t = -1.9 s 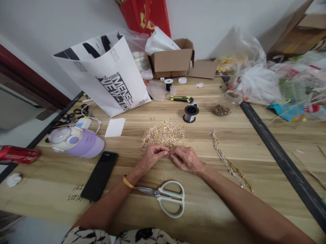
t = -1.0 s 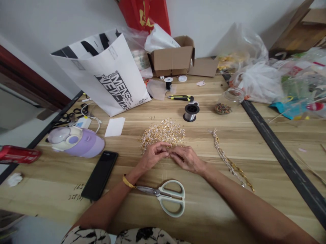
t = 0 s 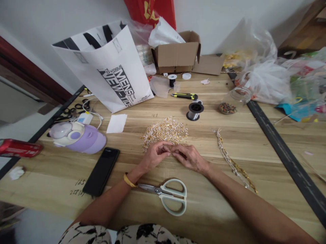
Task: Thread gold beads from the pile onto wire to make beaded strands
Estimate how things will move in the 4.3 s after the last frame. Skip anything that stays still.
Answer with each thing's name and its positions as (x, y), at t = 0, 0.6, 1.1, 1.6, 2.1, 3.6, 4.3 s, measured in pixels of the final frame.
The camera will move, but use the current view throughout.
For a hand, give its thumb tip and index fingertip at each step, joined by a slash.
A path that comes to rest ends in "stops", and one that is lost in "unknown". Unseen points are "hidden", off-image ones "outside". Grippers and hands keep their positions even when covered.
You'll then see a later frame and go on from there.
left hand: (172, 155)/(173, 147) (169, 154)/(174, 148) (170, 154)/(173, 152) (170, 153)/(172, 154) (170, 152)/(171, 153) (171, 152)/(172, 154) (169, 150)/(169, 154)
right hand: (173, 155)/(170, 153) (174, 155)/(172, 154) (175, 154)/(173, 155) (175, 153)/(174, 154) (176, 156)/(175, 159) (175, 155)/(174, 157) (174, 155)/(172, 150)

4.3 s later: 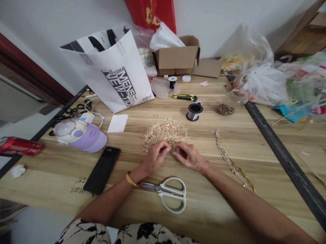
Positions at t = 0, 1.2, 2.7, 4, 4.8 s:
thin clear wire with small beads: (171, 149) (171, 150) (172, 151) (171, 156) (171, 157)
left hand: (169, 149)/(169, 152) (170, 149)/(169, 152) (171, 153)/(171, 156) (165, 160)/(167, 161) (169, 159)/(170, 158)
right hand: (174, 154)/(172, 149) (174, 155)/(173, 152) (178, 143)/(178, 145) (180, 143)/(180, 145) (176, 149)/(176, 150)

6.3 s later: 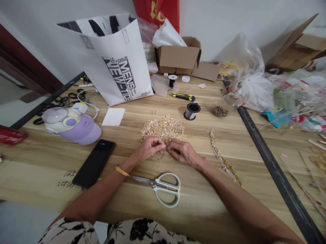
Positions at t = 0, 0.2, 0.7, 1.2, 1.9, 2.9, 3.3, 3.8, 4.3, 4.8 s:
right hand: (170, 151)/(168, 153) (170, 150)/(168, 151) (168, 152)/(166, 153) (170, 149)/(168, 151) (176, 140)/(177, 143) (189, 130)/(189, 125) (170, 150)/(163, 141) (169, 149)/(165, 150) (170, 147)/(170, 149) (172, 144)/(173, 148)

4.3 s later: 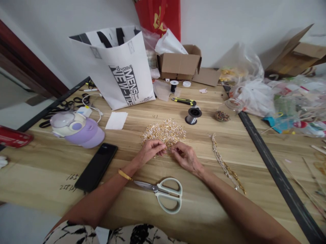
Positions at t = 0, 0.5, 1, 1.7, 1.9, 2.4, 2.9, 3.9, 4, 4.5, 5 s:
thin clear wire with small beads: (168, 150) (168, 149) (170, 152) (170, 152) (170, 152) (170, 152) (171, 156) (169, 155) stops
left hand: (169, 146)/(166, 152) (168, 146)/(165, 152) (169, 151)/(166, 159) (170, 154)/(168, 160) (170, 153)/(168, 158) (170, 154)/(168, 158) (172, 159)/(170, 162) (170, 155)/(165, 158) stops
right hand: (172, 151)/(172, 154) (174, 149)/(175, 152) (173, 149)/(173, 152) (172, 150)/(171, 152) (173, 149)/(173, 151) (172, 151)/(172, 153) (177, 144)/(175, 145) (184, 141)/(181, 136) (183, 144)/(179, 140) (172, 154)/(166, 153) (172, 156)/(165, 150)

